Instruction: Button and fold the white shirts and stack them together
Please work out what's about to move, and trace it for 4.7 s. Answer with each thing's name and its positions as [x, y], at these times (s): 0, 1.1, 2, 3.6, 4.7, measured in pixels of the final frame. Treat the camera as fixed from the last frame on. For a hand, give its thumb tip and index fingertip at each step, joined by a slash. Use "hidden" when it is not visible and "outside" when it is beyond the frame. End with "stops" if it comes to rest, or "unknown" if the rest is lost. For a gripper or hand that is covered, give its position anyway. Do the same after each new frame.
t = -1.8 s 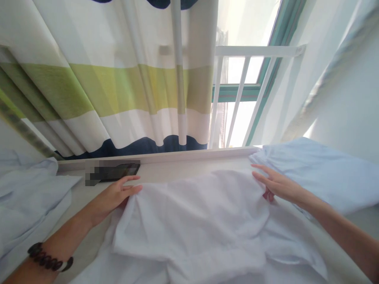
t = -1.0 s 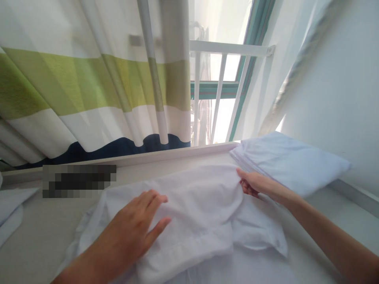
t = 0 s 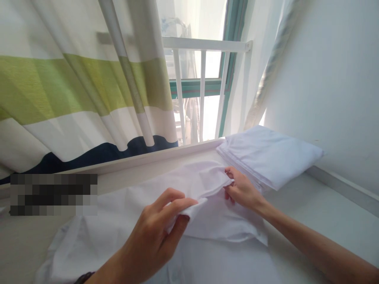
white shirt: [189, 233] [194, 203] [195, 200] [189, 216] [175, 235]
left hand: [182, 215]/[198, 208] [216, 166]/[219, 168] [217, 163]/[220, 168] [219, 186]/[225, 169] [147, 197]/[148, 181]
right hand: [223, 186]/[220, 174] [240, 197]/[236, 194] [245, 190]/[244, 201] [243, 201]/[241, 213] [192, 180]/[194, 167]

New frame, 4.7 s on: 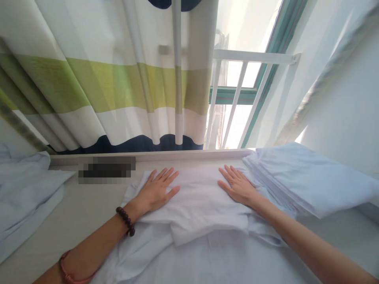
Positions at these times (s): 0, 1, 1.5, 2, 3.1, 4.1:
white shirt: [198, 229] [199, 229] [192, 230] [196, 237] [192, 222] [186, 241]
left hand: [178, 188]/[178, 174] [152, 188]/[153, 175] [135, 215]/[140, 208] [130, 213]/[132, 215] [144, 173]/[144, 182] [165, 211]/[168, 205]
right hand: [218, 182]/[220, 170] [227, 178]/[226, 168] [220, 178]/[222, 174] [163, 221]/[165, 225] [161, 234]/[158, 246] [207, 225]/[196, 208]

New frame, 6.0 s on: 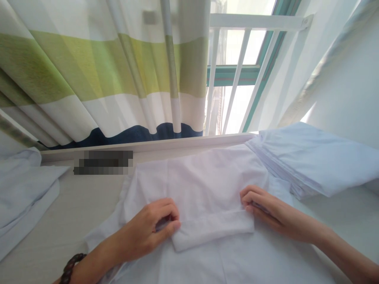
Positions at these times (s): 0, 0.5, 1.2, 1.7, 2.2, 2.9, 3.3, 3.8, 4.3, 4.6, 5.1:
white shirt: [204, 225] [204, 225] [200, 217] [202, 216] [203, 212] [196, 193] [197, 191] [194, 184] [195, 183] [195, 184] [196, 186]
left hand: [178, 222]/[174, 230] [180, 220]/[183, 218] [185, 168]/[182, 159] [169, 171]/[164, 160] [149, 163]/[151, 159] [176, 187]/[183, 173] [189, 171]/[192, 161] [189, 175]/[193, 163] stops
right hand: [248, 207]/[248, 215] [241, 209]/[237, 209] [219, 160]/[217, 154] [231, 159]/[237, 150] [236, 147]/[235, 150] [213, 164]/[214, 154] [200, 166]/[200, 153] [219, 143]/[224, 134] [228, 129]/[228, 135] [229, 128]/[228, 131] [233, 127]/[233, 130]

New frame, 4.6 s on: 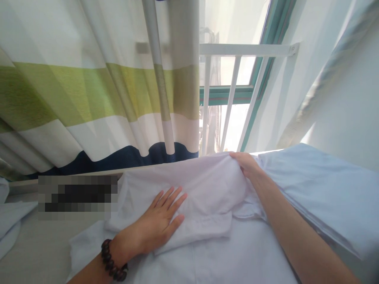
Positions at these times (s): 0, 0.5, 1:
left hand: [182, 216]/[186, 196] [181, 218]/[186, 197] [169, 192]/[173, 176]
right hand: [228, 152]/[227, 154] [231, 151]/[232, 153] [220, 154]/[223, 146]

